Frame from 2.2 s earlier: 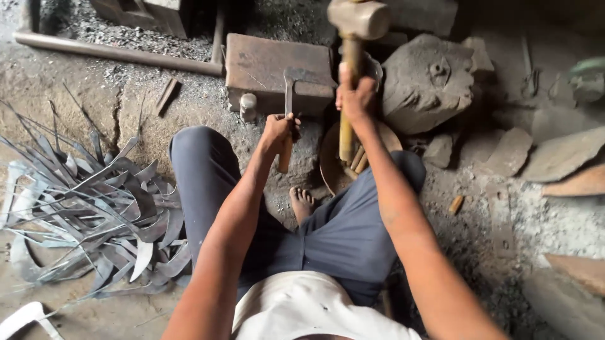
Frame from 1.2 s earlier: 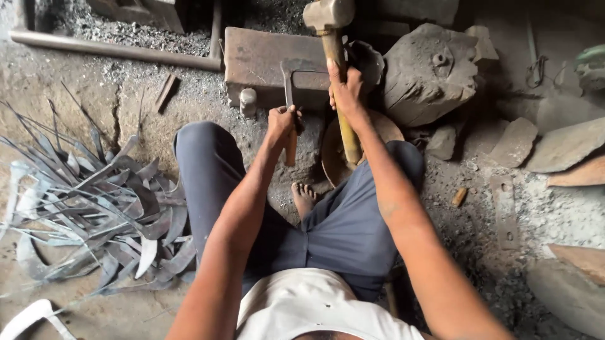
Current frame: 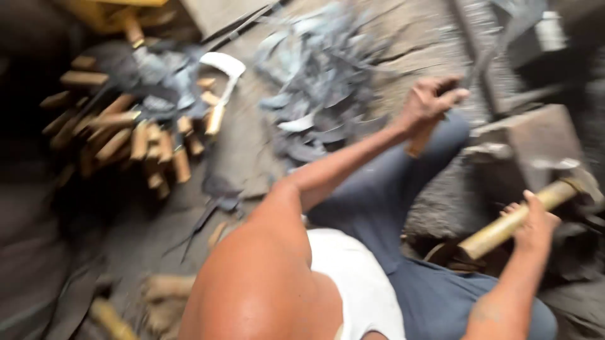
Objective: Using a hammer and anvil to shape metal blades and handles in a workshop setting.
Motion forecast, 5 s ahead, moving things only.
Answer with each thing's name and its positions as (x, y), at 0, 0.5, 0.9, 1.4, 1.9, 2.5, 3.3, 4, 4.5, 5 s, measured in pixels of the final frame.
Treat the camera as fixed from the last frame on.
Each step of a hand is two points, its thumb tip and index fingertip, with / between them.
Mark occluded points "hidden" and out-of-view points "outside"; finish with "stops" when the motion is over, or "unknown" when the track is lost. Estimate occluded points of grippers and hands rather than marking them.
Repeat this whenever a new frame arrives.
hammer with wooden shaft: (534, 210) (525, 215) (535, 213) (531, 201) (531, 201) (531, 201) (537, 266) outside outside (533, 288)
sickle with wooden handle: (477, 68) (155, 86) (155, 101) (155, 101) (155, 101) hidden hidden hidden hidden hidden
curved sickle blade with long tang: hidden (307, 114) (307, 114) (311, 118) (314, 121) (444, 73) (544, 190) (548, 239) (530, 233) (526, 226)
left hand: (458, 93)/(457, 79) (158, 107)/(153, 101) (275, 123)/(278, 116) (308, 121)/(306, 117) (309, 159)/(301, 147) (372, 127)/(396, 119) (504, 202)/(492, 214) (510, 236)/(501, 239) (493, 229)/(477, 225) (488, 227)/(469, 218)
right hand: (526, 191)/(531, 199) (529, 195)/(532, 200) (529, 197)/(537, 206) (549, 219)/(550, 229) (593, 237)/(588, 243) (570, 284)/(567, 288) (545, 259)/(533, 258) outside outside (508, 289)/(527, 300)

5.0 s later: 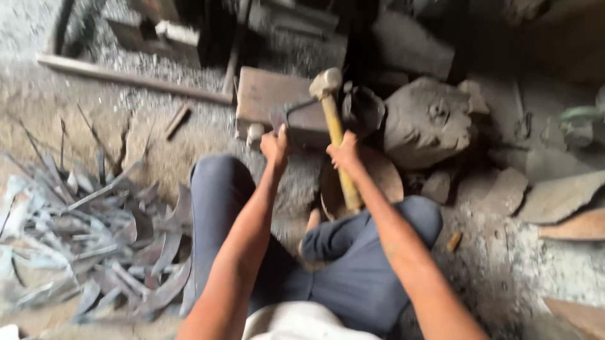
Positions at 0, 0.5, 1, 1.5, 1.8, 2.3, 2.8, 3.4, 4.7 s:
hammer with wooden shaft: (336, 132) (339, 145) (506, 88) (357, 147) (361, 152) (402, 117) (326, 136) (343, 147) (344, 141)
curved sickle blade with long tang: (291, 110) (296, 117) (301, 126) (297, 116) (296, 112) (286, 121) (288, 119) (286, 115) (280, 137)
left hand: (284, 132)/(273, 139) (285, 137)/(282, 132) (285, 144)/(285, 148) (289, 139)/(285, 138) (287, 126)/(289, 131) (270, 132)/(275, 128) (274, 133)/(280, 128) (275, 127)/(285, 131) (266, 151)/(268, 144)
right hand: (328, 152)/(340, 144) (324, 157)/(333, 155) (458, 67)/(476, 62) (339, 158)/(350, 153) (343, 161)/(351, 157) (363, 125)/(366, 135) (316, 148)/(325, 142) (336, 156)/(342, 152) (330, 120)/(336, 135)

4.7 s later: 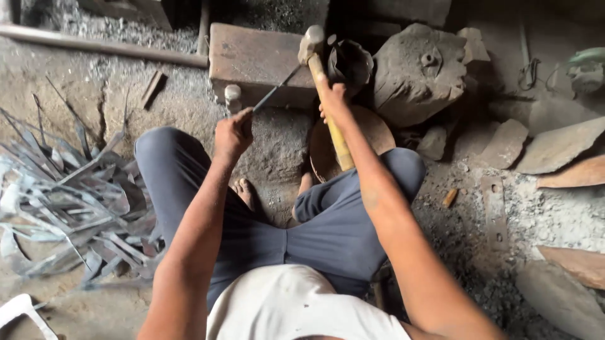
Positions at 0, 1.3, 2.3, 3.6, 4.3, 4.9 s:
hammer with wooden shaft: (327, 96) (317, 92) (308, 90) stops
curved sickle blade with long tang: (265, 99) (247, 104) (228, 108) (277, 77) (297, 104) (297, 105)
short wooden handle: hidden hidden (357, 158) (411, 64) (422, 75) (417, 73)
left hand: (251, 116)/(252, 108) (236, 120)/(233, 126) (202, 110)/(233, 106) (248, 85)/(252, 109) (274, 103)/(275, 127) (275, 104)/(273, 129)
right hand: (318, 77)/(326, 93) (311, 70)/(313, 94) (354, 139)/(357, 149) (429, 44)/(424, 47) (453, 50)/(443, 61) (453, 51)/(441, 62)

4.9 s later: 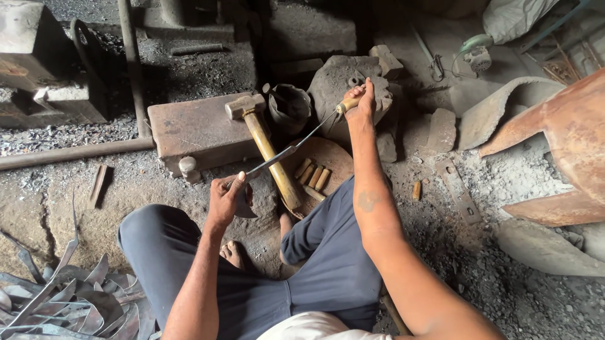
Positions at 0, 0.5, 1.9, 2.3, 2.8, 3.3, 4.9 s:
hammer with wooden shaft: (266, 148) (266, 148) (266, 148) (259, 147) (257, 149) (247, 179) (388, 277)
curved sickle blade with long tang: (263, 167) (267, 165) (201, 152) hidden hidden hidden (248, 211)
short wooden handle: (350, 102) (334, 108) (210, 136) (181, 139) (184, 150) (197, 158) (222, 158)
left hand: (243, 174)/(248, 195) (253, 173)/(260, 190) (216, 135)/(203, 115) (213, 128)/(207, 137) (209, 133)/(206, 149) (221, 141)/(218, 152) (230, 144)/(220, 155)
right hand: (370, 77)/(365, 88) (349, 75)/(346, 87) (213, 144)/(216, 134) (249, 147)/(254, 146) (236, 137)/(242, 135) (229, 174)/(236, 165) (361, 284)/(368, 274)

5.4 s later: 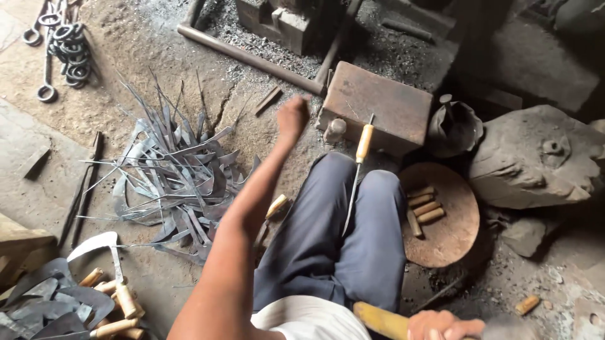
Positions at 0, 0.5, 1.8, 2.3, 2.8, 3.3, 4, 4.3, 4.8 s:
hammer with wooden shaft: outside outside outside (444, 204) (475, 244) (430, 162) (432, 179) (559, 203) (442, 224)
short wooden handle: (364, 143) (364, 143) (364, 143) (364, 143) (371, 144) (372, 136) (374, 133) (390, 140) (377, 125)
short grooved metal bar: (268, 100) (282, 100) (399, 117) (332, 88) (266, 95) stops
left hand: (307, 103)/(304, 104) (278, 99)/(275, 93) (397, 121)/(395, 117) (329, 85)/(336, 78) (379, 139)/(365, 144) (371, 136)/(363, 140) (395, 135)/(379, 140) (397, 145)/(390, 146) (390, 127)/(378, 121)

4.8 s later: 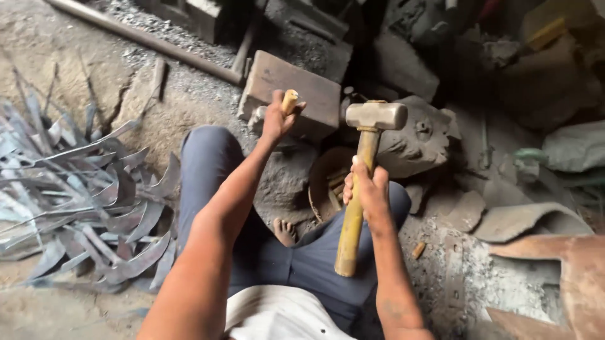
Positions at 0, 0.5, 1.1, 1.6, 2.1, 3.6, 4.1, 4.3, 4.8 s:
hammer with wooden shaft: (361, 175) (461, 87) (342, 108) (326, 137) (330, 125) (331, 132) (332, 160) stops
curved sickle blade with long tang: hidden (262, 179) (265, 175) (267, 170) (282, 139) (291, 97) (293, 121) (289, 114) (279, 67)
short wooden handle: (288, 102) (295, 110) (294, 105) (297, 104) (295, 91) (324, 48) (341, 134) (328, 138) (288, 122)
left hand: (300, 104)/(289, 98) (292, 117)/(289, 133) (292, 111)/(290, 131) (297, 110)/(291, 130) (291, 130)/(284, 144) (286, 99)/(288, 104) (285, 124)/(287, 116) (282, 106)/(286, 99) (276, 107)/(274, 116)
right hand: (357, 158)/(354, 170) (456, 79)/(436, 89) (325, 98)/(331, 111) (312, 123)/(318, 132) (315, 117)/(322, 125) (325, 100)/(337, 104) (335, 135)/(334, 130) (318, 131)/(321, 130) (289, 110)/(279, 122)

